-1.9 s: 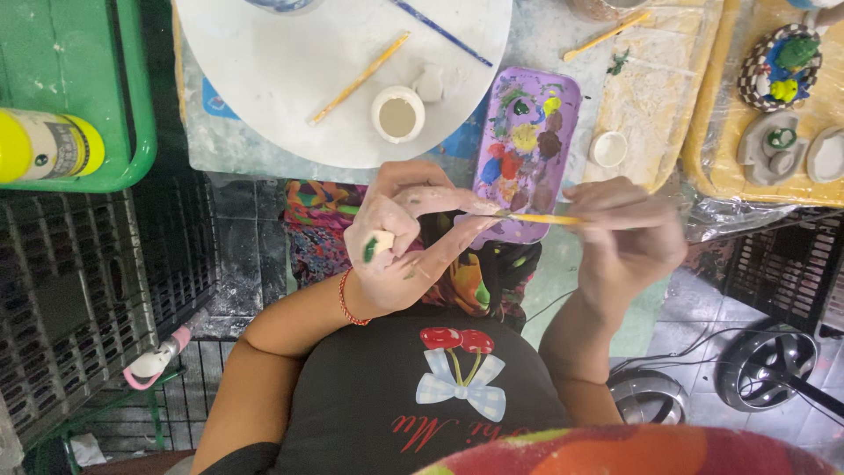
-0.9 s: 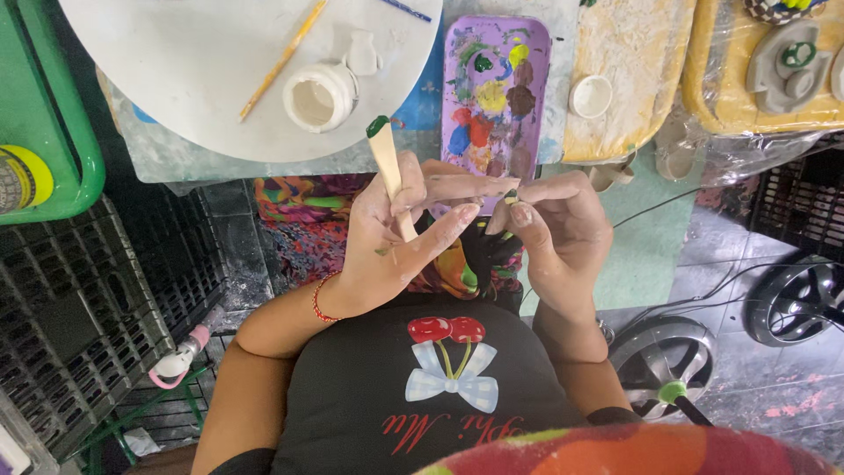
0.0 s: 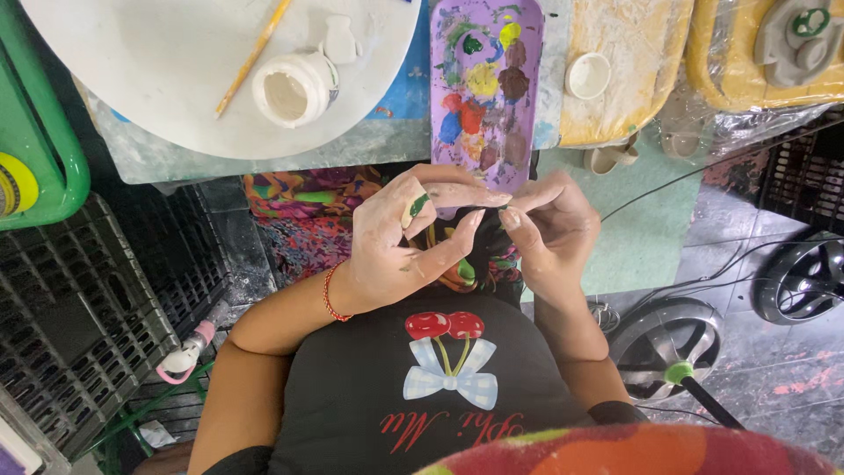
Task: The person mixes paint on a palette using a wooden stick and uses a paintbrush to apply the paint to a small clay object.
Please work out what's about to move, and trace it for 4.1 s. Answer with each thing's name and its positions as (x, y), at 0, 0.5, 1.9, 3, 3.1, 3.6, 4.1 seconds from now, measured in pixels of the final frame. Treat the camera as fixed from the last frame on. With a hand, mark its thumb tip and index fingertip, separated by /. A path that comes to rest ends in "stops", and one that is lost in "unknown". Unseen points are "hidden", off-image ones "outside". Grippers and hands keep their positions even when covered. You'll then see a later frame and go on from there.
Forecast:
flat wooden stick with green paint: (410, 214) (420, 226) (428, 239) (403, 195) (415, 202) (422, 198) (435, 216)
yellow paintbrush with green end: (506, 208) (504, 208) (510, 213) (498, 215) (507, 217) (488, 216) (483, 201)
left hand: (479, 217)/(441, 155) (480, 219)/(467, 200) (487, 227)/(446, 224) (482, 217)/(434, 213) (491, 231)/(435, 216) (499, 221)/(442, 213) (493, 210)/(449, 206)
right hand: (508, 210)/(520, 213) (506, 210)/(511, 204) (512, 218)/(518, 214) (512, 218)/(513, 208) (520, 219)/(523, 210) (521, 208)/(534, 196) (532, 182)/(543, 184)

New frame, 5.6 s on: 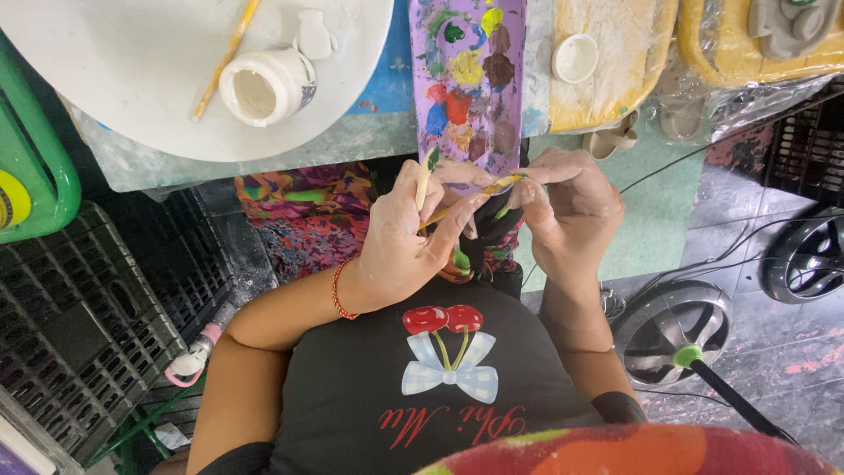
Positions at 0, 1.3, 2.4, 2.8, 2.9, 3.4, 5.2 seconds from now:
flat wooden stick with green paint: (422, 187) (424, 170) (432, 188) (439, 182) (439, 187) (444, 208) (419, 158)
yellow paintbrush with green end: (472, 199) (476, 198) (479, 190) (482, 184) (485, 186) (489, 190) (467, 157)
left hand: (476, 203)/(462, 183) (474, 197)/(459, 172) (472, 198)/(450, 155) (469, 193)/(448, 170) (470, 195)/(449, 170) (452, 210)/(451, 198) (462, 168)/(458, 146)
right hand: (524, 179)/(529, 177) (525, 178)/(532, 178) (517, 173)/(527, 169) (518, 176)/(522, 169) (519, 180)/(522, 170) (514, 192)/(526, 173) outside

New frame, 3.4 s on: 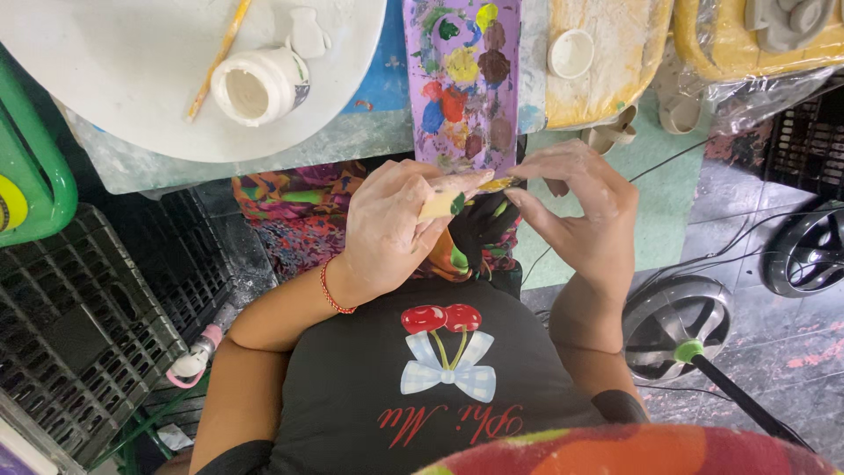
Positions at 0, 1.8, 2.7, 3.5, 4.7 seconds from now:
flat wooden stick with green paint: (439, 206) (414, 156) (410, 193) (233, 206) (283, 137)
yellow paintbrush with green end: (485, 187) (463, 155) (468, 170) (529, 120) (412, 156)
small white paint jar: (260, 86) (260, 86) (260, 86) (260, 86) (325, 99)
left hand: (448, 208)/(446, 196) (458, 165)/(453, 143) (458, 182)/(449, 168) (331, 145)/(260, 184) (359, 112)/(286, 71)
right hand: (510, 189)/(522, 170) outside (472, 176)/(474, 158) (537, 141)/(551, 135) (401, 142)/(419, 141)

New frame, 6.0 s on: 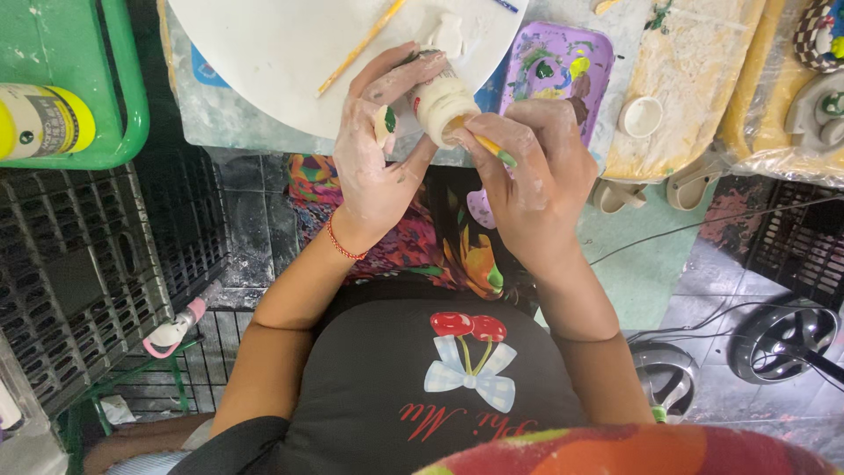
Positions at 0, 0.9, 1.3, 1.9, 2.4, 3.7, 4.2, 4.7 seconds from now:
flat wooden stick with green paint: (382, 127) (337, 116) (465, 229) (502, 235) (503, 238) (501, 230) stops
yellow paintbrush with green end: (488, 145) (587, 145) (613, 218) (570, 216) (567, 210) (607, 248) (605, 264) (606, 264)
small white paint jar: (444, 106) (396, 66) (403, 82) stops
left hand: (455, 122)/(418, 73) (415, 118)/(363, 86) (469, 213)/(459, 244) (500, 235)/(498, 268) (502, 240)/(498, 276) (507, 234)/(499, 266) stops
right hand: (462, 134)/(480, 117) (629, 137)/(599, 155) (652, 218)/(638, 210) (596, 224)/(601, 218) (591, 219)/(600, 212) (637, 271)/(650, 254) (622, 279)/(619, 269) (624, 284)/(635, 272)

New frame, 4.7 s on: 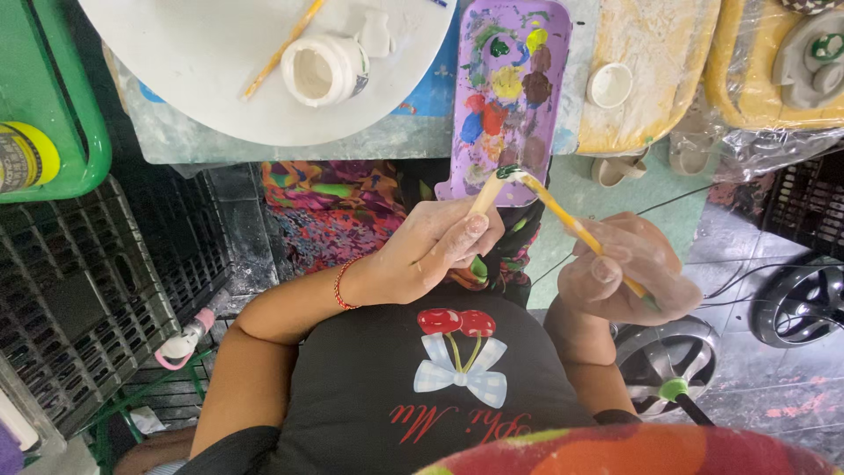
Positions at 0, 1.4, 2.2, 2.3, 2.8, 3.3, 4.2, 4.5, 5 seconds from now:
yellow paintbrush with green end: (588, 239) (584, 232) (581, 228) (577, 232) (573, 220) (597, 204) (617, 197) (600, 196) (599, 201)
right hand: (606, 259)/(622, 244) (597, 244)/(611, 238) (602, 242)/(631, 237) (598, 242)/(621, 240) (592, 235)/(620, 235) (625, 214)/(645, 200) (656, 198)/(660, 189) (642, 179)/(633, 188) (641, 187)/(631, 194)

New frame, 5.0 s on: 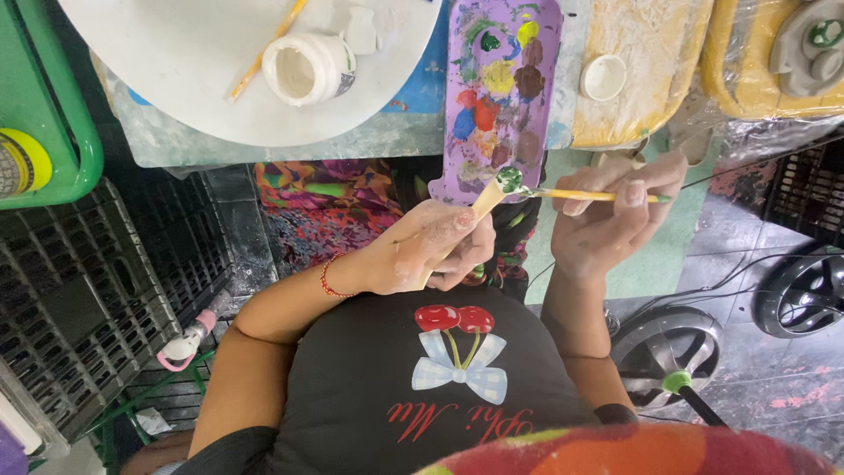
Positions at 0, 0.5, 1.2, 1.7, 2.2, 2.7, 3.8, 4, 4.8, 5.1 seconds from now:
flat wooden stick with green paint: (468, 222) (468, 205) (469, 197) (473, 205) (468, 200) stops
yellow paintbrush with green end: (596, 195) (580, 232) (558, 231) (572, 207) (592, 224) (569, 222) (565, 231) (575, 225) (561, 230) (562, 221)
left hand: (465, 217)/(473, 257) (467, 205)/(470, 251) (469, 203)/(473, 240) (467, 205)/(469, 250) (464, 202)/(469, 250) (466, 202)/(468, 251) (469, 197)/(469, 249) stops
right hand: (638, 180)/(629, 187) (614, 259)/(647, 237) (586, 255)/(619, 232) (602, 225)/(624, 208) (617, 239)/(643, 227) (587, 234)/(611, 230) (571, 231)/(622, 222) (582, 231)/(619, 222) (575, 235)/(650, 237) (573, 230)/(625, 232)

